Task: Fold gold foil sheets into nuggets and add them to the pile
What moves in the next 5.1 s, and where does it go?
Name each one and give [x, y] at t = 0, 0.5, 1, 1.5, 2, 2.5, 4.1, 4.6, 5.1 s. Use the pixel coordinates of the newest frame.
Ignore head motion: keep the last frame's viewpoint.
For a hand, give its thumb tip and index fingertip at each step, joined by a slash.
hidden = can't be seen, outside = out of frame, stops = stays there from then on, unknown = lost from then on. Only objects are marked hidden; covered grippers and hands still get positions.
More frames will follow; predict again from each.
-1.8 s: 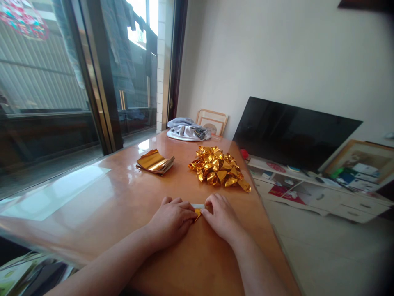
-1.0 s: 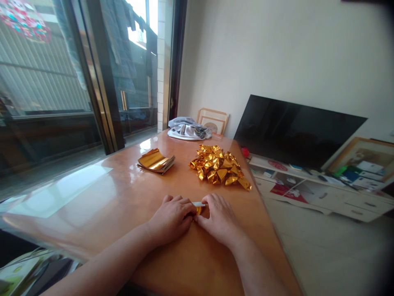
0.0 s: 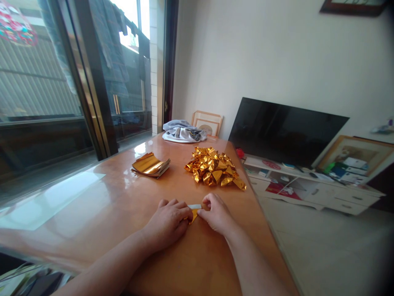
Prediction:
folded gold foil sheet: [194, 212] [194, 212] [190, 214] [189, 214] [190, 215] [189, 215] hidden hidden outside
left hand: [186, 221]/[191, 224] [185, 220]/[190, 225] [183, 214]/[191, 205] [182, 212]/[185, 206] [183, 213]/[183, 214] [183, 212]/[185, 211] [183, 222]/[187, 222] [167, 256]/[169, 255] outside
right hand: [201, 211]/[204, 204] [207, 206]/[205, 204] [200, 211]/[196, 200] [200, 211]/[198, 208] stops

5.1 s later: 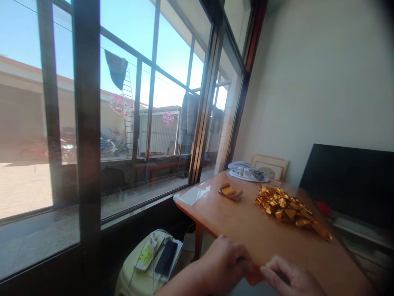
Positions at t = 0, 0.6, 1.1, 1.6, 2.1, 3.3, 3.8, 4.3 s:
folded gold foil sheet: [254, 274] [236, 256] [241, 264] [241, 271] [245, 259] [240, 260] [239, 258] [236, 254]
left hand: [248, 267]/[250, 272] [232, 248]/[229, 257] [238, 257]/[236, 265] [238, 264]/[243, 261] [221, 235]/[221, 230] [232, 246]/[231, 259] unknown

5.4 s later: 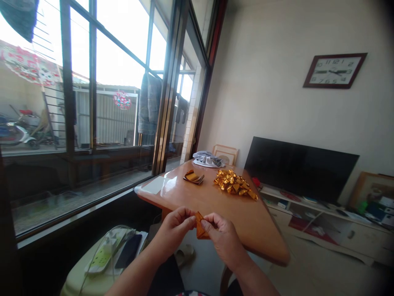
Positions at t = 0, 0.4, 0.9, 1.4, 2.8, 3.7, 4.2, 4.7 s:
folded gold foil sheet: [201, 226] [199, 228] [199, 222] [197, 218] [195, 226] [197, 236] stops
right hand: [203, 221]/[200, 226] [201, 224]/[199, 229] [201, 219]/[201, 226] [201, 220]/[201, 226] [199, 226]/[197, 230] [199, 225]/[198, 232] [199, 226]/[199, 232] [202, 226]/[201, 234]

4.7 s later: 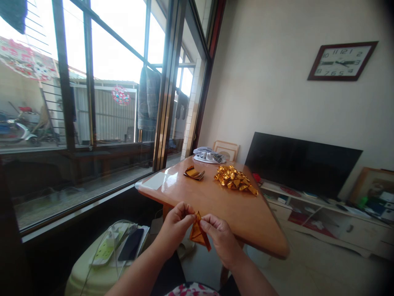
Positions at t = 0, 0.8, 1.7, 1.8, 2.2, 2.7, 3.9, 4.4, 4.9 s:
folded gold foil sheet: [198, 230] [200, 218] [201, 217] [202, 217] [201, 220] [201, 221] [199, 228] stops
right hand: [202, 221]/[201, 229] [203, 217]/[201, 220] [205, 217]/[202, 221] [205, 216]/[201, 220] [205, 217]/[202, 220] [204, 217]/[201, 221] [204, 219]/[201, 227] stops

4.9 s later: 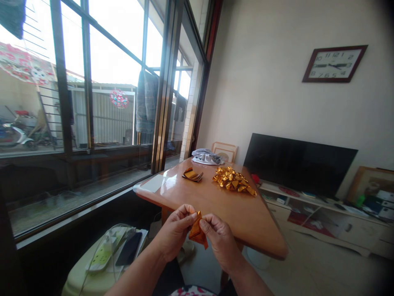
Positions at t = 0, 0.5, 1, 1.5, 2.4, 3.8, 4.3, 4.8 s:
left hand: [197, 216]/[194, 216] [201, 215]/[199, 219] [202, 216]/[197, 222] [203, 216]/[200, 223] [193, 210]/[197, 219] [190, 207]/[196, 216] [197, 217]/[203, 212] [199, 220]/[200, 222]

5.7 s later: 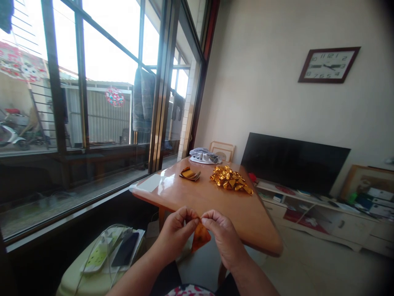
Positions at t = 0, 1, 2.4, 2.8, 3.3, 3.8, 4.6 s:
folded gold foil sheet: [200, 234] [198, 240] [191, 215] [192, 221] [195, 231] [196, 230] [202, 236]
left hand: [200, 220]/[197, 223] [199, 221]/[197, 225] [191, 214]/[189, 213] [191, 212]/[192, 219] [200, 219]/[197, 222] [202, 220]/[197, 224] [206, 226]/[201, 230]
right hand: [204, 219]/[203, 222] [203, 225]/[202, 227] [208, 226]/[205, 210] [200, 226]/[196, 225] [200, 223]/[197, 228] [207, 224]/[203, 223] [206, 222]/[207, 228]

